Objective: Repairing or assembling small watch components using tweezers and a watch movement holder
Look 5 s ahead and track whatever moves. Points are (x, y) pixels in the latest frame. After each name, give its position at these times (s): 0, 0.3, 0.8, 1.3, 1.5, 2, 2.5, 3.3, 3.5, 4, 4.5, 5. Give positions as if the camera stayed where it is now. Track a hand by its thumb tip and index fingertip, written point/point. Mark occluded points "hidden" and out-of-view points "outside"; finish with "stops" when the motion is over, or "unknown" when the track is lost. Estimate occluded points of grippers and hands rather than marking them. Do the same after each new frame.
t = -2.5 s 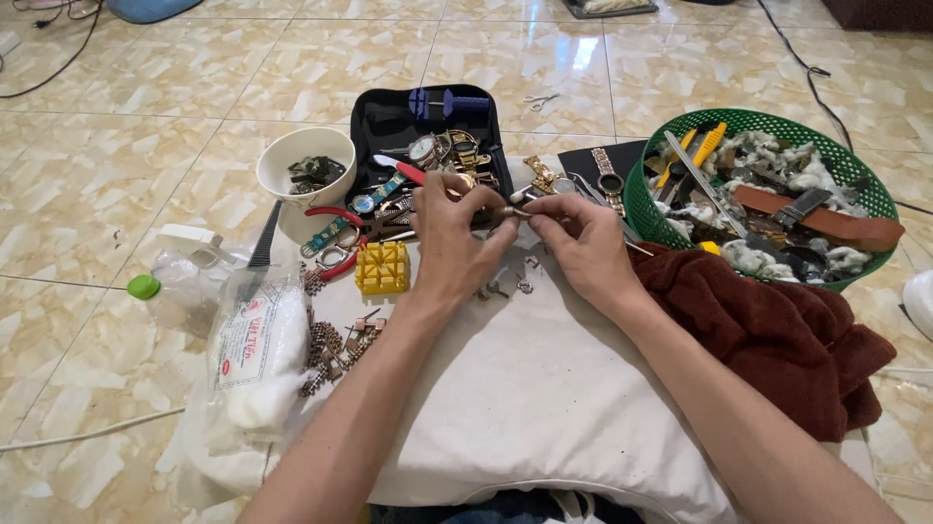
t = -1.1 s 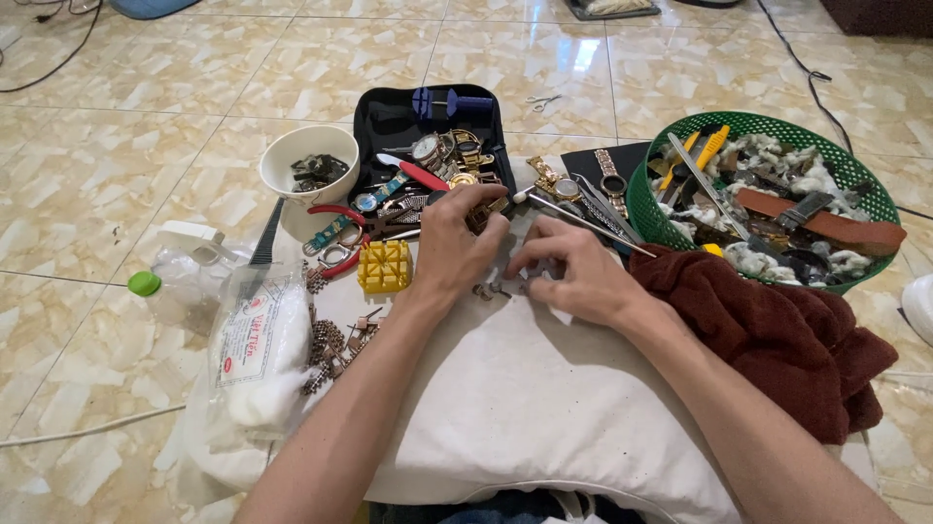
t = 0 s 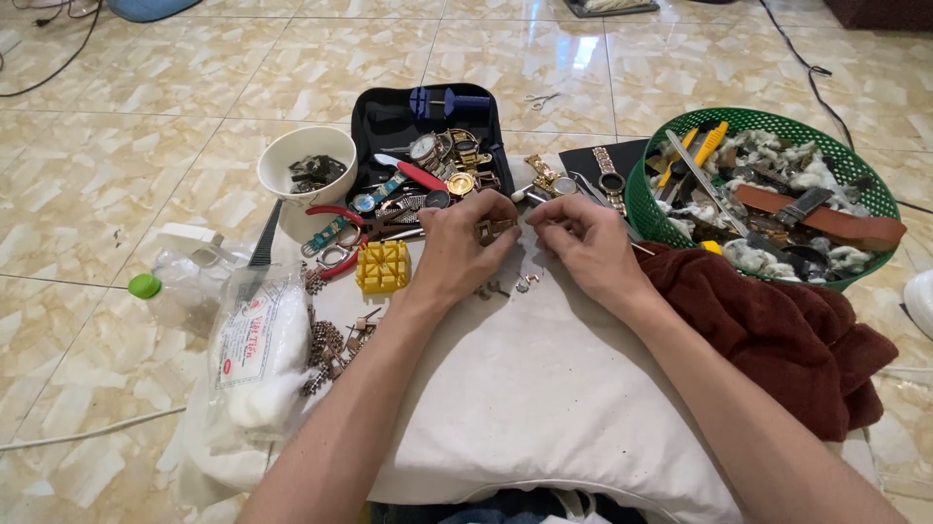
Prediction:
left hand: (516, 232)/(518, 217) (509, 238)/(513, 219) (519, 235)/(525, 220) (519, 236)/(524, 225) (517, 236)/(518, 227) (515, 234)/(510, 229) stops
right hand: (546, 232)/(528, 221) (540, 233)/(528, 219) (536, 229)/(527, 204) (533, 234)/(526, 213) (538, 230)/(526, 214) (568, 237)/(545, 223) (570, 237)/(553, 223) (552, 244)/(547, 237) (551, 232)/(542, 225) (534, 232)/(525, 226) stops

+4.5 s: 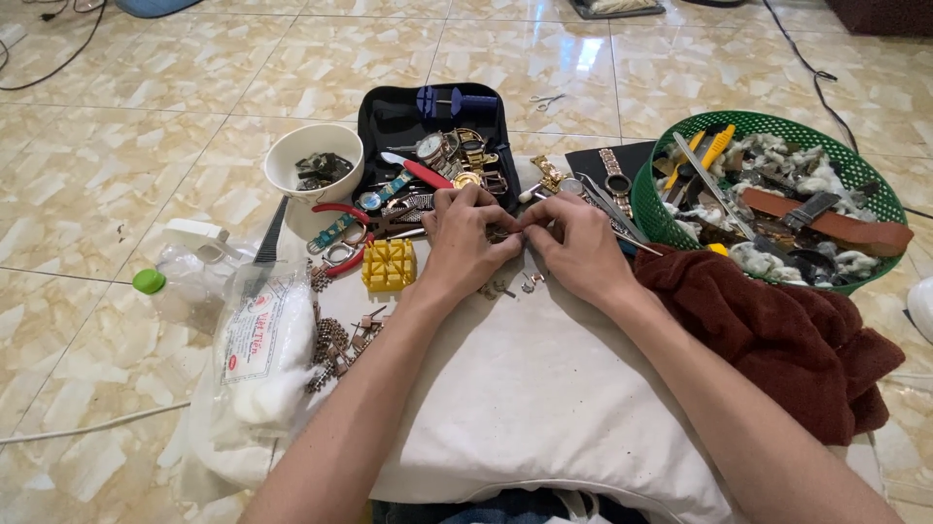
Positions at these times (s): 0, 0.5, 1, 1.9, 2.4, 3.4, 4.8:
right hand: (533, 232)/(523, 227) (540, 232)/(522, 225) (582, 219)/(578, 210) (578, 230)/(566, 226) (576, 224)/(567, 223) (575, 229)/(562, 215) (546, 236)/(535, 230)

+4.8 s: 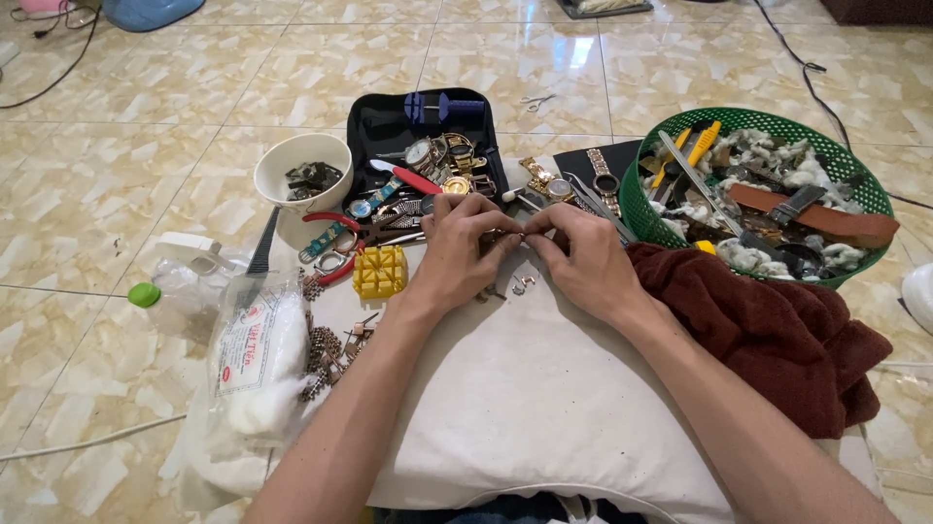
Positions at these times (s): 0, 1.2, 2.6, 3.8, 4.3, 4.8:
small metal watch link: (518, 288) (518, 288) (522, 234) (522, 236) hidden hidden
right hand: (536, 239)/(526, 233) (534, 273)/(517, 265) (537, 239)/(525, 226) (534, 239)/(528, 227) (547, 251)/(530, 239) (547, 260)/(529, 254)

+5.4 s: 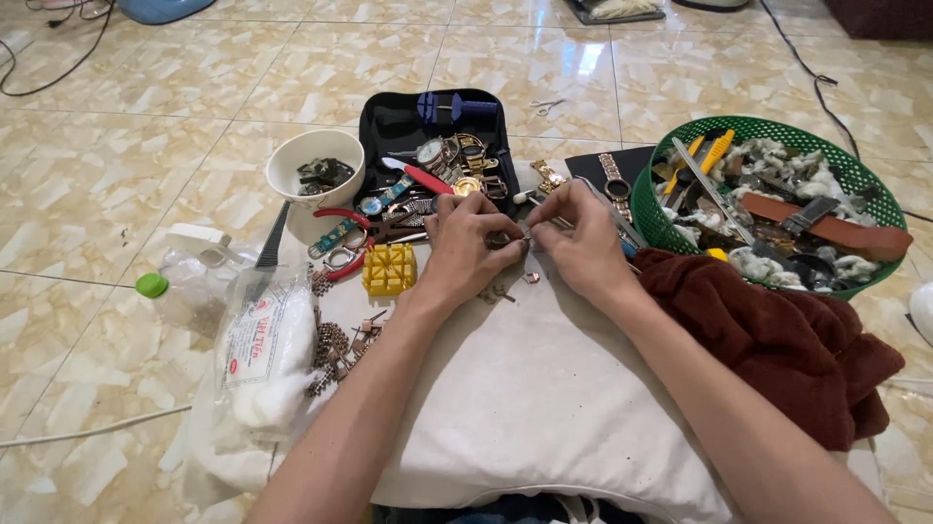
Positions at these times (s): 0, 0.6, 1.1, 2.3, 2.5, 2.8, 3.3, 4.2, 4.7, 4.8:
small watchmaker's hammer: (535, 202) (535, 202) (535, 202) (547, 212) (548, 212) (548, 212) (543, 221) (545, 215) stops
right hand: (542, 230)/(543, 216) (538, 235)/(540, 221) (542, 234)/(534, 227) (562, 221)/(561, 220) stops

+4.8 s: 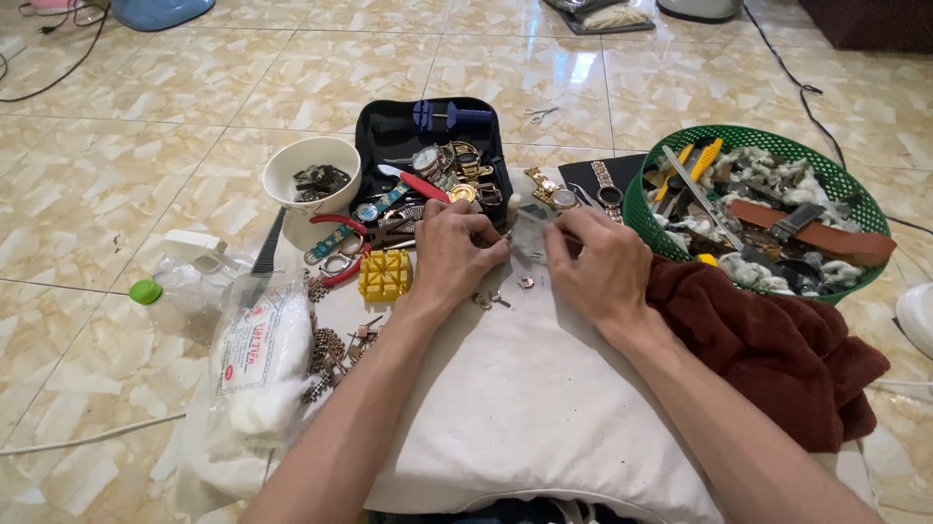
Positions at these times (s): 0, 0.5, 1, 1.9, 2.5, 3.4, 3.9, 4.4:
right hand: (549, 229)/(552, 229) (549, 228)/(550, 231) (552, 230)/(553, 231) (555, 227)/(552, 227) (553, 230)/(552, 233) (534, 244)/(522, 233) (534, 242)/(528, 238) (532, 243)/(526, 240)

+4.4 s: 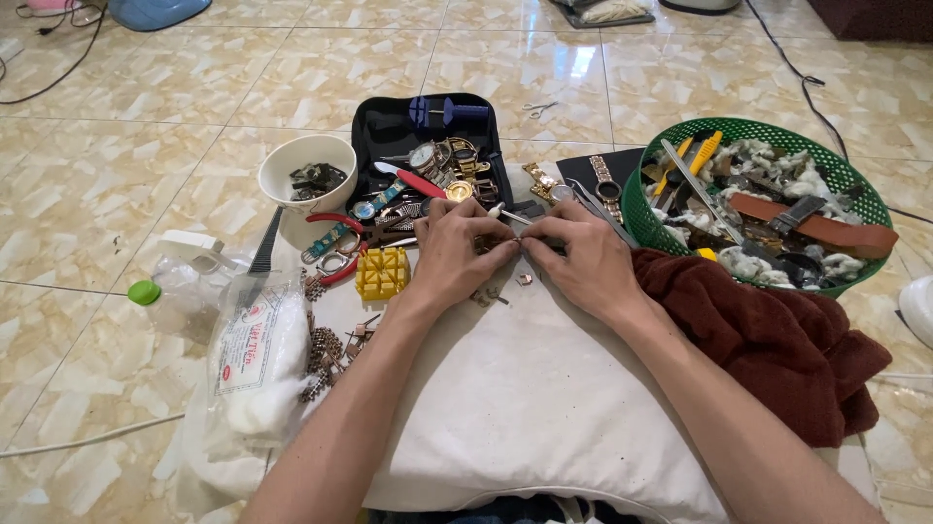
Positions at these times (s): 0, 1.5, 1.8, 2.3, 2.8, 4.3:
metal watch band: (488, 242) (482, 236) (485, 238) (481, 237) (474, 232) (506, 227)
small watchmaker's hammer: (520, 220) (540, 220) (539, 219) (537, 227) (546, 206) (533, 206)
left hand: (515, 246)/(512, 241) (505, 238)/(500, 237) (506, 244)/(499, 236) (506, 244)/(499, 240) (499, 229)/(500, 226) (494, 203)/(482, 197)
right hand: (530, 241)/(525, 238) (559, 231)/(549, 224) (561, 231)/(551, 224) (554, 236)/(545, 230) (572, 228)/(554, 211) (529, 250)/(514, 212)

